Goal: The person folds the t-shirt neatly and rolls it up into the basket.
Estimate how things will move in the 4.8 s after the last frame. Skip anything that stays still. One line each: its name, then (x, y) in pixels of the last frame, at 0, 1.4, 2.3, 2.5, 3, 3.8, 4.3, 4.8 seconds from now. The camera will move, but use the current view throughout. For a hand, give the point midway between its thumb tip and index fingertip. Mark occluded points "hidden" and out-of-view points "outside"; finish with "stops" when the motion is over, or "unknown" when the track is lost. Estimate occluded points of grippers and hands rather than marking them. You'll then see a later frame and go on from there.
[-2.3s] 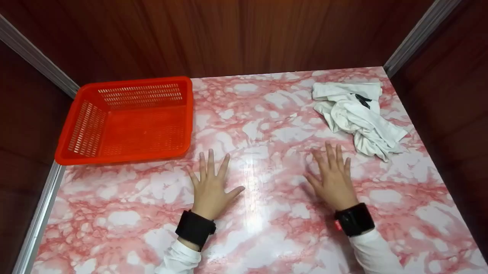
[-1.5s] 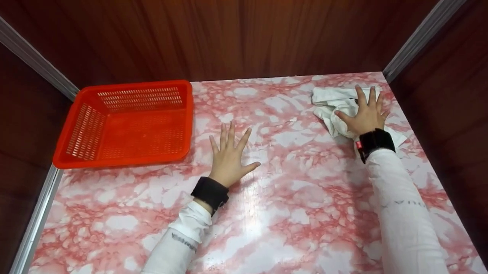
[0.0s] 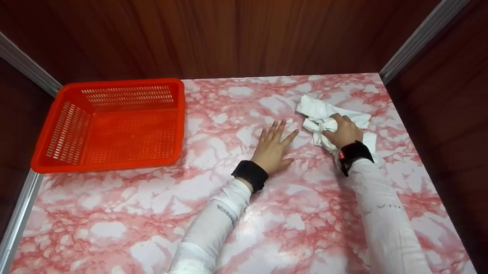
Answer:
white t-shirt with black print: (329, 122) (245, 212) (250, 200) (252, 198) (257, 195) (254, 194) (255, 198) (257, 198)
left hand: (299, 144) (218, 187) (235, 178) (237, 170) (239, 155) (239, 158) (229, 150) (212, 152)
right hand: (330, 123) (294, 164) (302, 153) (297, 152) (296, 157) (273, 163) (300, 151) (337, 141)

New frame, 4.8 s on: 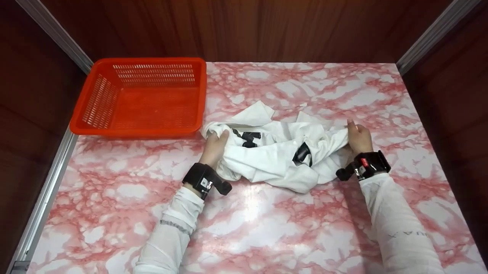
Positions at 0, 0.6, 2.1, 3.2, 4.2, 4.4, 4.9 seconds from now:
white t-shirt with black print: (276, 150) (275, 150) (296, 147) (296, 149) (293, 152) (296, 148) (295, 141)
left hand: (229, 127) (223, 133) (214, 131) (293, 120) (271, 114) (261, 105) (244, 79)
right hand: (350, 123) (335, 124) (398, 125) (395, 130) (384, 123) (388, 106) (381, 75)

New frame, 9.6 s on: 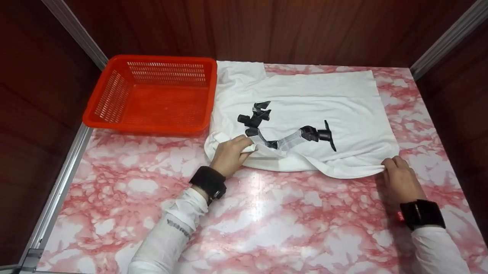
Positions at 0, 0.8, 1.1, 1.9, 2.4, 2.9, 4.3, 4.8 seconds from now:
white t-shirt with black print: (301, 123) (297, 144) (298, 145) (300, 132) (301, 127) (301, 126) (300, 136) (301, 141)
left hand: (258, 147) (241, 226) (245, 238) (237, 144) (236, 107) (240, 121) (199, 184) (195, 191)
right hand: (388, 166) (404, 202) (411, 204) (419, 159) (409, 140) (389, 140) (389, 182) (395, 188)

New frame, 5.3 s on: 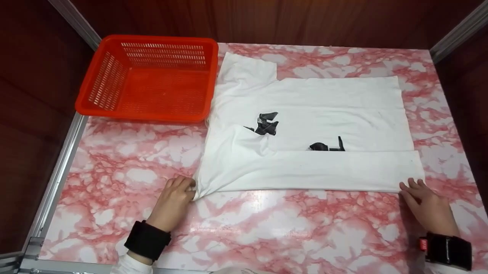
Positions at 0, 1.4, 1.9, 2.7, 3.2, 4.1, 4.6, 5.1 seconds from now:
white t-shirt with black print: (307, 135) (309, 141) (309, 141) (308, 138) (308, 140) (309, 139) (310, 140) (309, 154)
left hand: (195, 191) (250, 131) (272, 91) (248, 75) (240, 71) (247, 63) (258, 62) (245, 127)
right hand: (406, 185) (404, 145) (384, 107) (384, 94) (390, 92) (396, 94) (404, 90) (418, 122)

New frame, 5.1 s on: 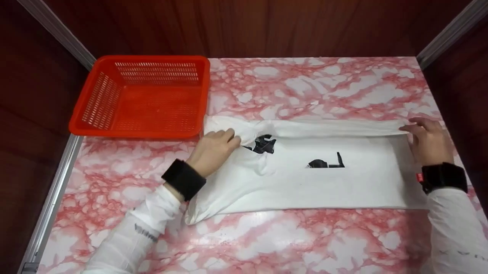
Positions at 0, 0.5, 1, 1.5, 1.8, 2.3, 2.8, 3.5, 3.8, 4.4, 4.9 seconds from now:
white t-shirt with black print: (305, 164) (307, 166) (306, 167) (306, 167) (306, 167) (306, 166) (305, 163) (304, 160) (303, 158) stops
left hand: (240, 140) (241, 171) (258, 177) (295, 212) (295, 183) (276, 168) (276, 163) (276, 153) (276, 149) unknown
right hand: (411, 128) (404, 148) (357, 145) (326, 164) (323, 160) (320, 162) (321, 161) (322, 158) stops

